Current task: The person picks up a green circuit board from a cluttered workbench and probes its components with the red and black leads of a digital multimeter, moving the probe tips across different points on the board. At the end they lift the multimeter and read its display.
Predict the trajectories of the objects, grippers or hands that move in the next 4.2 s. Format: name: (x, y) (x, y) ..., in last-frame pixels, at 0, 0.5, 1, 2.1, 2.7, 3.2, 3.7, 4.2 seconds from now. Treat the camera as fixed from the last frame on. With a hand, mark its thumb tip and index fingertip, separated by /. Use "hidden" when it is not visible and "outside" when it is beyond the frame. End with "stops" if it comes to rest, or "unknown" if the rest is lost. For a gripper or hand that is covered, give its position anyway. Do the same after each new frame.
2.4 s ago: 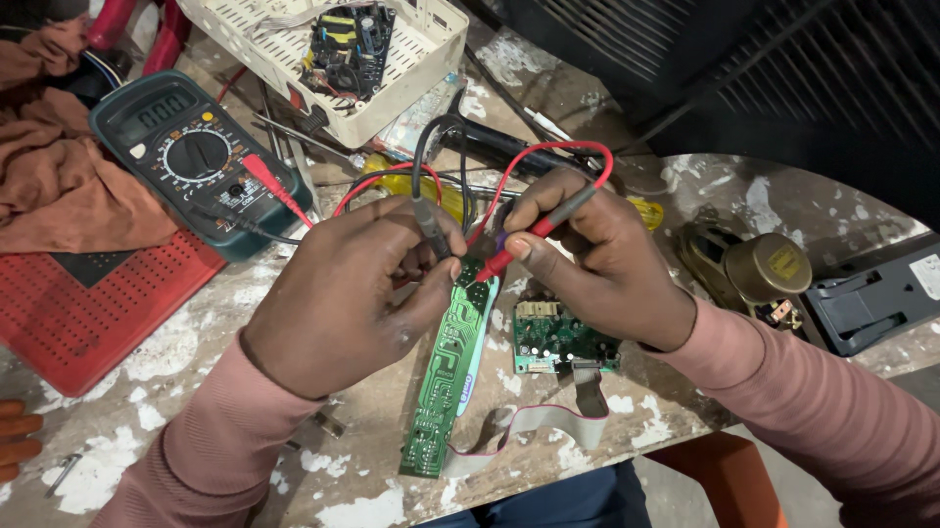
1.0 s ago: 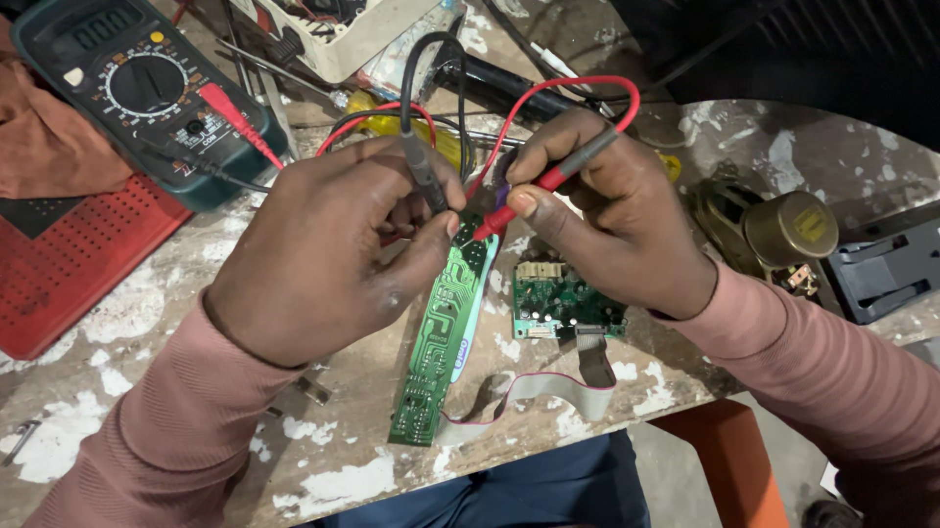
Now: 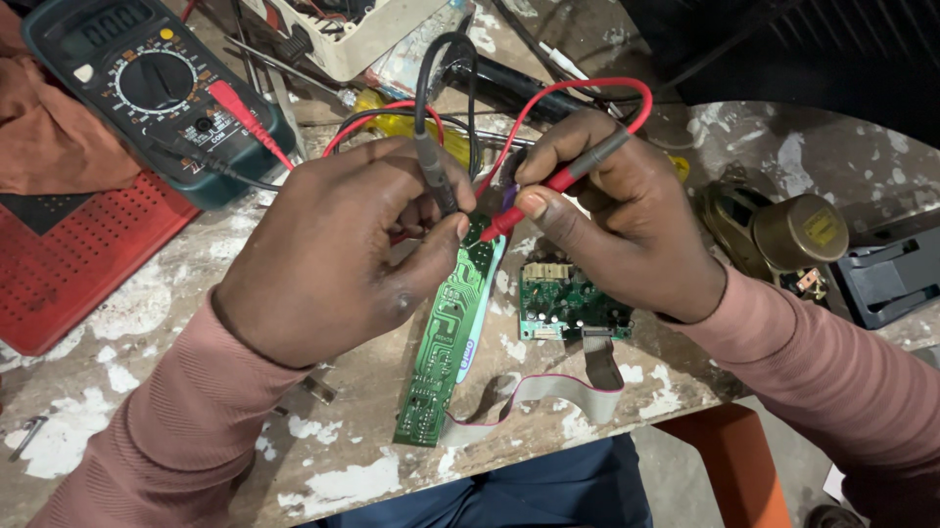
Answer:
red multimeter probe: (554, 183) (551, 186) (547, 189) (534, 196) (533, 200) stops
black multimeter probe: (438, 177) (436, 180) (436, 187) (416, 202) (420, 201) (419, 202) (420, 203) (428, 205)
left hand: (460, 236)/(455, 203) (461, 238)/(453, 206) (456, 239)/(452, 208) (435, 249)/(439, 214) (444, 248)/(447, 214) (442, 250)/(445, 220) stops
right hand: (532, 199)/(534, 180) (529, 203)/(534, 185) (523, 203)/(528, 182) (506, 214)/(511, 190) (510, 217)/(516, 195) (505, 231)/(511, 203) (504, 230)/(514, 199) (508, 226)/(515, 196)

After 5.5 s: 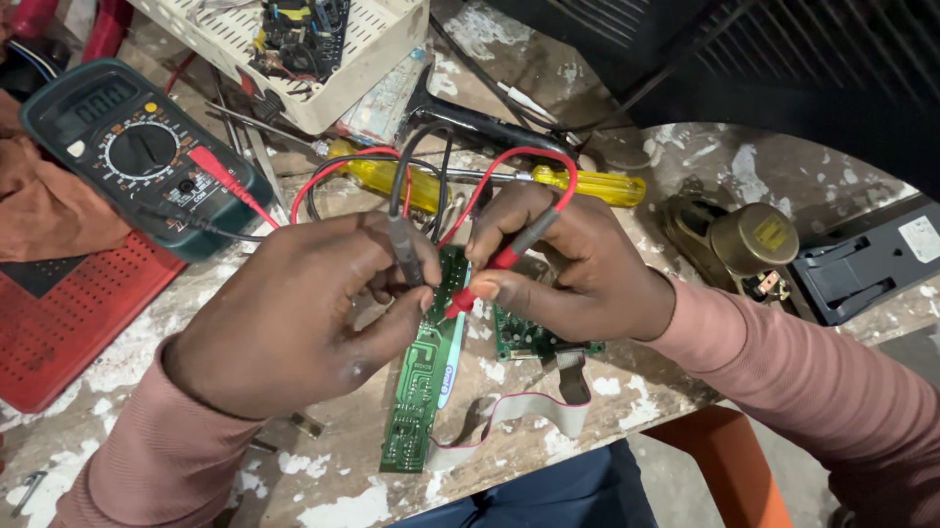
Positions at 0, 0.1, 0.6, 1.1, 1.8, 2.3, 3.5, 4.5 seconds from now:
red multimeter probe: (502, 260) (503, 260) (496, 263) (495, 266) (512, 255) (515, 259) (516, 282) (520, 264)
black multimeter probe: (408, 257) (409, 257) (407, 257) (408, 257) (433, 239) (434, 239) (430, 265) (426, 240)
right hand: (481, 289)/(486, 257) (481, 287)/(486, 255) (477, 290)/(480, 257) (476, 296)/(475, 259) (492, 282)/(497, 245) (494, 290)/(498, 251) (498, 306)/(500, 272) (496, 290)/(502, 258)

